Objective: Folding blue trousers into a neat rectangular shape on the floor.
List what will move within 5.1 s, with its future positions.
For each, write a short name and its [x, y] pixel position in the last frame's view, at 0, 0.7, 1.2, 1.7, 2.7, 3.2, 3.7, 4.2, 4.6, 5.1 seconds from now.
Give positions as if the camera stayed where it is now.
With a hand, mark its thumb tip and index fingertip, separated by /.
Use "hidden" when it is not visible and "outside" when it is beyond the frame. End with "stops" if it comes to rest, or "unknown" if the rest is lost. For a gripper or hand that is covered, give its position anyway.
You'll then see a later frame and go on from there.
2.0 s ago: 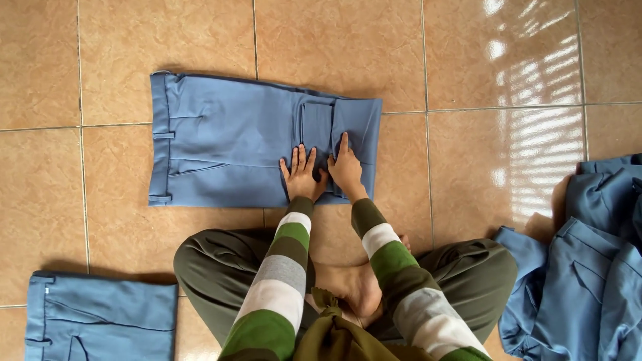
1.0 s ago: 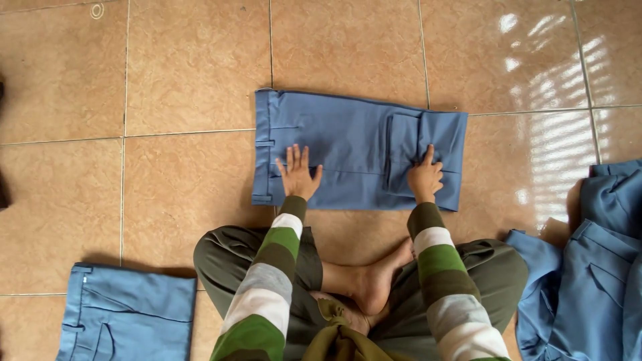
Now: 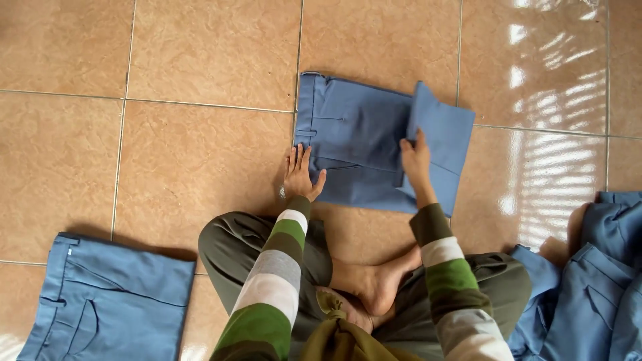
blue trousers: [381, 145] [367, 142] [366, 143] [383, 139] [384, 147] [384, 146] [382, 148] [462, 124] [390, 163] [383, 157]
left hand: [325, 172]/[310, 147] [317, 171]/[308, 151] [305, 171]/[310, 148] [328, 140]/[324, 121] [341, 168]/[329, 147] [341, 168]/[329, 148] [344, 168]/[340, 146] [402, 169]/[406, 171] [311, 151]/[309, 152] [368, 177]/[359, 154]
right hand: [403, 141]/[417, 129] [302, 159]/[313, 139] [374, 178]/[378, 146] [369, 173]/[391, 150] [402, 173]/[421, 160] [400, 172]/[417, 158] [406, 165]/[423, 157] [398, 139]/[431, 108] [331, 183]/[335, 150] [376, 179]/[390, 160]

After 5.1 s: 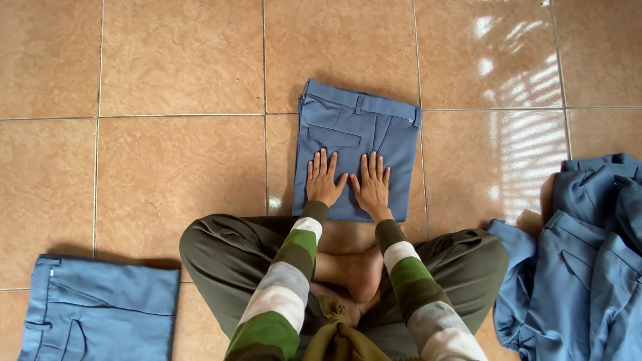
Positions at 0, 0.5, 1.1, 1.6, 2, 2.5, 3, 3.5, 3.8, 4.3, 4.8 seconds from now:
blue trousers: [357, 152] [360, 150] [358, 154] [359, 151] [362, 149] [317, 120] [143, 192] [96, 329] [95, 333] [106, 323] [106, 324]
left hand: [345, 174]/[334, 152] [321, 156]/[302, 138] [329, 157]/[310, 134] [322, 155]/[300, 150] [325, 138]/[314, 140] [264, 135]/[270, 137] [71, 258]/[89, 247] outside outside [113, 351]/outside [122, 344]/[89, 352]
right hand: [352, 174]/[364, 155] [391, 164]/[410, 149] [381, 163]/[398, 143] [380, 152]/[396, 154] [384, 141]/[398, 140] [344, 117]/[356, 108] [154, 178]/[173, 155] [65, 313]/[80, 266] [123, 313]/[105, 288] [139, 299]/[130, 277] [96, 332]/[80, 309]

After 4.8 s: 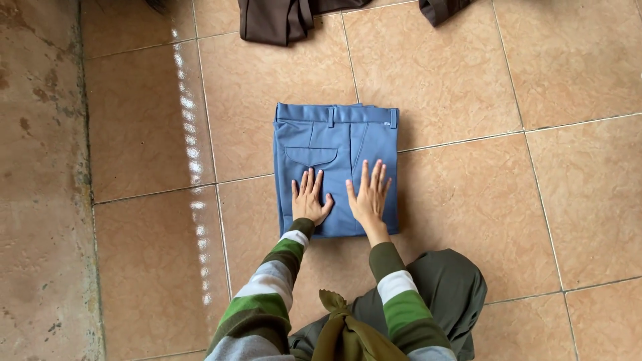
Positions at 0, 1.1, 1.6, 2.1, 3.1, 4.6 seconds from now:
left hand: [329, 197]/[322, 170] [325, 191]/[311, 166] [331, 195]/[317, 166] [328, 192]/[320, 167] [349, 177]/[342, 161] outside
right hand: [348, 181]/[365, 162] [346, 185]/[362, 166] [368, 172]/[393, 159] [358, 189]/[378, 171] [423, 199]/[448, 179] outside

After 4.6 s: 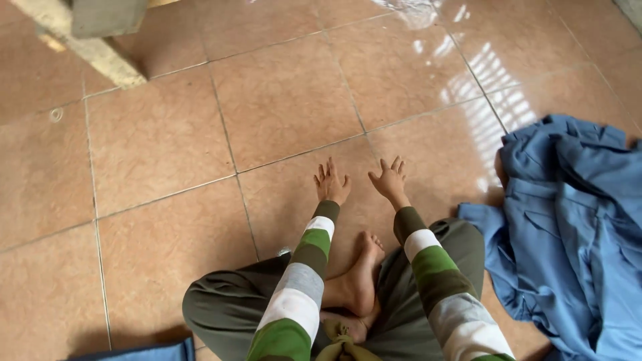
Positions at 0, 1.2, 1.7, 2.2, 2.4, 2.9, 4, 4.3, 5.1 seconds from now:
blue trousers: [607, 226] [607, 226] outside [608, 262] [604, 248] [571, 250] [355, 160] [351, 160] [342, 162]
left hand: [347, 176]/[330, 157] [553, 220]/[553, 197] [573, 228]/[562, 201] [521, 189]/[513, 182] [487, 173]/[480, 161] [404, 151]/[393, 138] [296, 193]/[269, 174] [296, 195]/[267, 179] [297, 196]/[263, 184]
right hand: [369, 174]/[382, 161] [566, 220]/[622, 230] [586, 226]/[585, 222] [512, 232]/[522, 222] [572, 245]/[584, 255] [505, 176]/[491, 176] [349, 172]/[355, 173] [346, 179]/[348, 178] [335, 180]/[336, 177]

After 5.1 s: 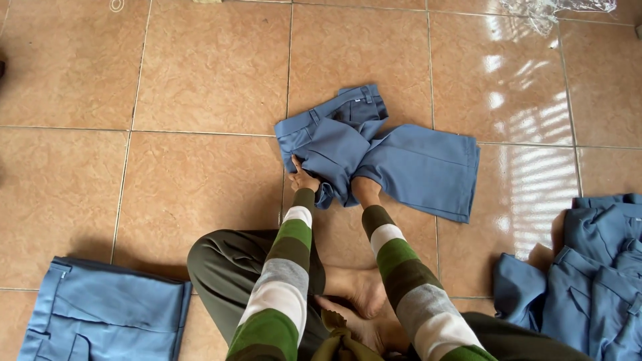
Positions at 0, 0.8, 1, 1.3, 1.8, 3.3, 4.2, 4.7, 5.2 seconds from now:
blue trousers: [369, 160] [371, 156] [371, 157] [369, 168] [374, 178] [362, 170] [338, 157] [323, 156] [364, 117]
left hand: [318, 179]/[290, 156] [319, 174]/[291, 151] [317, 174]/[292, 153] [298, 188]/[291, 166] [341, 184]/[337, 168] [303, 117]/[308, 109] [256, 69]/[275, 57] [204, 65]/[235, 40] [198, 58]/[226, 35]
right hand: [358, 176]/[359, 174] [358, 170]/[364, 175] [356, 179]/[364, 186] [360, 169]/[389, 190] [368, 158]/[402, 153] [375, 90]/[379, 70] [329, 163]/[341, 135] [341, 177]/[347, 155] [440, 94]/[442, 83]

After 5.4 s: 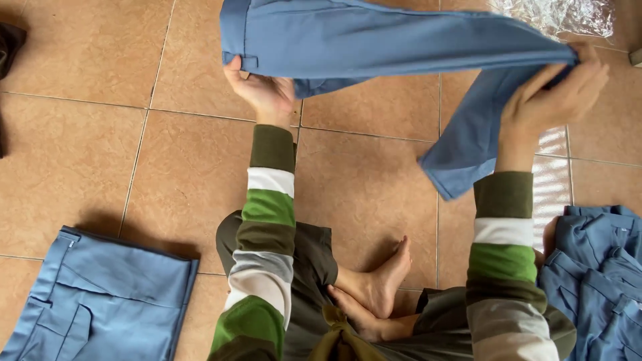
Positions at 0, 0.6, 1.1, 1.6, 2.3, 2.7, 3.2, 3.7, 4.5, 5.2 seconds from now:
blue trousers: [411, 45] [355, 140] [346, 139] [321, 138] [308, 135] [307, 138] [324, 132] [318, 142] stops
left hand: [234, 58]/[256, 35] [262, 152]/[223, 156] [337, 179]/[326, 159] [298, 168]/[284, 146] [349, 173]/[336, 149] [345, 172]/[332, 149] stops
right hand: [566, 59]/[576, 41] [367, 189]/[368, 184] [351, 200]/[352, 183] [390, 192]/[394, 179] [444, 179]/[468, 174] [437, 173]/[470, 173] [480, 158]/[489, 149] [421, 176]/[442, 165] [371, 172]/[384, 156] [451, 176]/[467, 170]

